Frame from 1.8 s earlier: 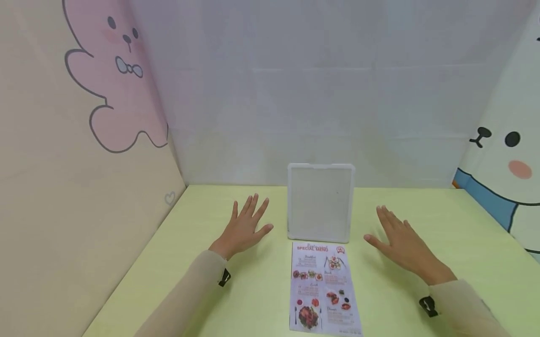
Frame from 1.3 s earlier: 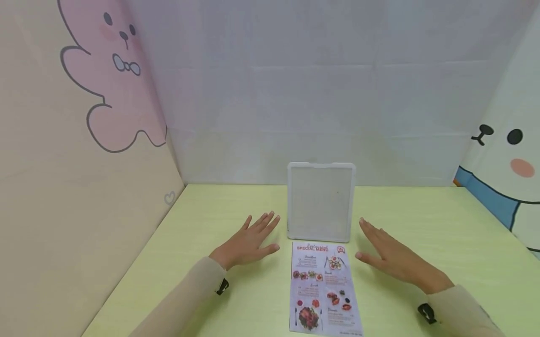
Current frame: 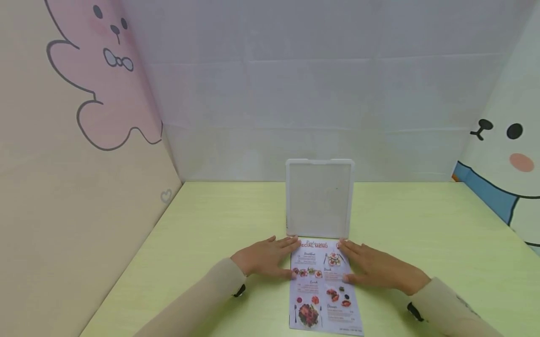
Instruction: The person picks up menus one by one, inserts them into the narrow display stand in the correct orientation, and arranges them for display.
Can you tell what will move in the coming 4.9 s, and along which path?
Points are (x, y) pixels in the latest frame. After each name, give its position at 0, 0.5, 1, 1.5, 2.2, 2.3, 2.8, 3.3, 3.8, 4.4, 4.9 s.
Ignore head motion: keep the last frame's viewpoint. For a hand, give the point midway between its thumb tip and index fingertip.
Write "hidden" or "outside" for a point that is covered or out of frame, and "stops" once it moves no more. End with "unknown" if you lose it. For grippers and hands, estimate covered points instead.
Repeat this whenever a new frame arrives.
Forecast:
printed paper menu: (323, 284) (323, 284) (323, 284) (323, 284) (325, 282) (325, 282) (325, 281) (323, 280) (323, 279) (321, 273) (323, 266)

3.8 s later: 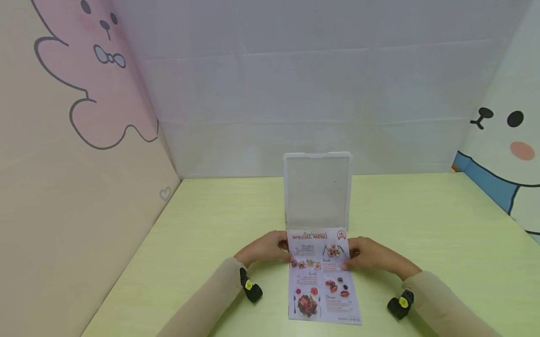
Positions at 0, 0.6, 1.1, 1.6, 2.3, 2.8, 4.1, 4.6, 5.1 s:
printed paper menu: (321, 273) (320, 268) (321, 261) (321, 249) (321, 234) (322, 222) (324, 180) (320, 167) (319, 154)
left hand: (295, 255) (296, 247) (296, 244) (299, 234) (300, 219) (299, 209) (298, 181) (295, 170) (293, 162)
right hand: (338, 264) (337, 259) (338, 253) (337, 241) (338, 225) (338, 222) (342, 181) (340, 185) (338, 174)

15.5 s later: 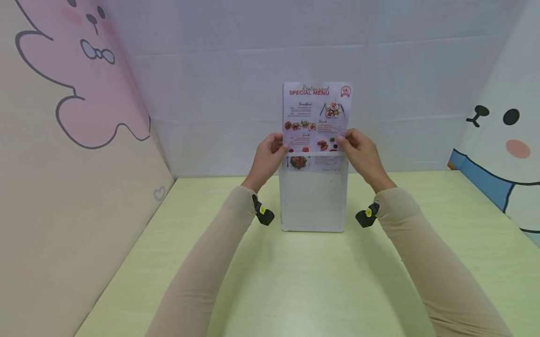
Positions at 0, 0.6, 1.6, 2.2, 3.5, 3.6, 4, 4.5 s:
printed paper menu: (316, 129) (314, 131) (313, 133) (313, 136) (314, 140) (313, 140) (314, 141) (313, 145)

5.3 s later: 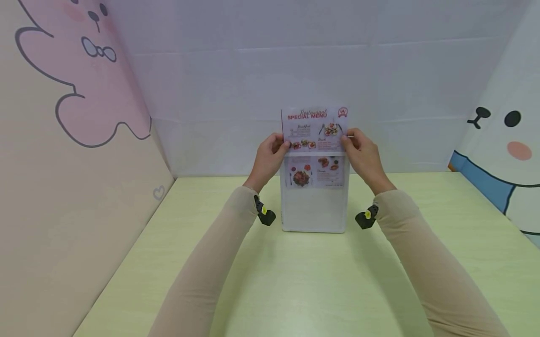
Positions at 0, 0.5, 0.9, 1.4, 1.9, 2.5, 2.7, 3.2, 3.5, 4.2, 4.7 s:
printed paper menu: (315, 148) (315, 149) (315, 149) (315, 152) (315, 152) (315, 153) (315, 155) (315, 155) stops

